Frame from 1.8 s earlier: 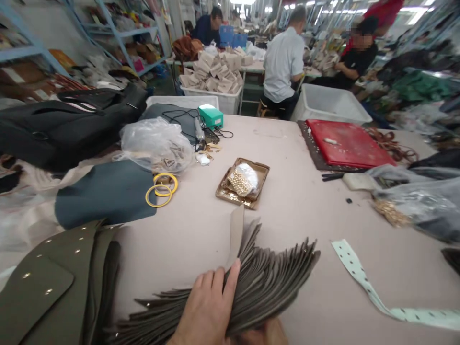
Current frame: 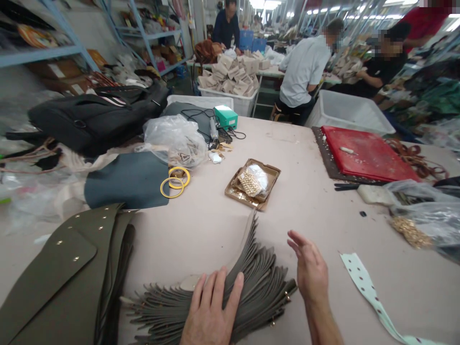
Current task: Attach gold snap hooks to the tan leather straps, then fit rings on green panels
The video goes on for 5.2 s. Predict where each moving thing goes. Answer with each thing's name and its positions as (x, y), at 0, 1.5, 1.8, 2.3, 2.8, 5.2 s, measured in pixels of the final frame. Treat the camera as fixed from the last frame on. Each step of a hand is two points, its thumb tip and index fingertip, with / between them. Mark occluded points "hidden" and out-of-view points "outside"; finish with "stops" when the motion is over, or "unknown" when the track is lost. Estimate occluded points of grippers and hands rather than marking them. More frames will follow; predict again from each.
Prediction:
stack of olive green studded panels: (219, 297) (239, 255) (251, 218) (246, 202) (253, 211) (250, 217)
stack of olive green studded panels: (70, 278) (70, 278) (70, 278) (70, 278) (70, 278) (67, 326)
left hand: (234, 314)/(240, 276) (244, 269)/(272, 233) (262, 224)/(282, 195) (256, 217)/(279, 195) (220, 222)/(216, 202) outside/(5, 296)

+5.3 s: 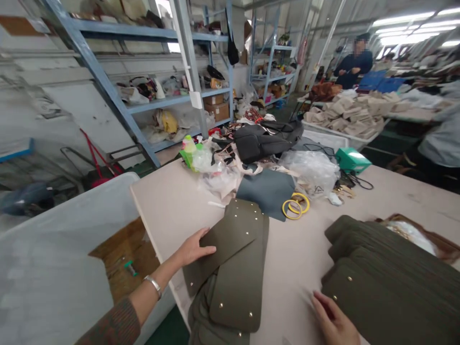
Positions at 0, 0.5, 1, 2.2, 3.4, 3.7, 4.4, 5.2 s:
stack of olive green studded panels: (230, 268) (237, 255) (237, 243) outside outside outside outside outside
left hand: (211, 249)/(206, 231) (223, 242)/(216, 237) (224, 240)/(218, 238) outside outside outside outside (283, 259)/(278, 248)
right hand: (308, 297)/(308, 292) (250, 257)/(265, 244) (244, 251)/(251, 241) outside outside outside outside outside

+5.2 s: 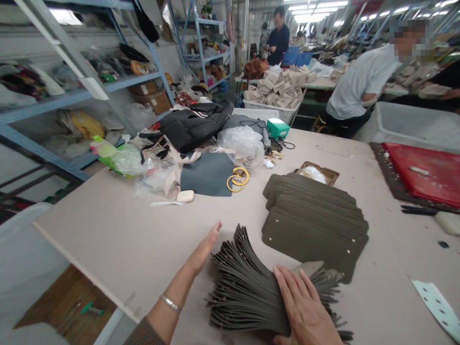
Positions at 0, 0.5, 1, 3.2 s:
stack of olive green studded panels: (270, 292) (274, 292) (301, 266) (305, 262)
left hand: (216, 230)/(221, 221) (247, 227)/(250, 223) (265, 221)/(266, 218) (309, 276)/(319, 228)
right hand: (275, 324)/(275, 269) (277, 318)/(277, 267) (310, 275)/(304, 231) (395, 279)/(388, 265)

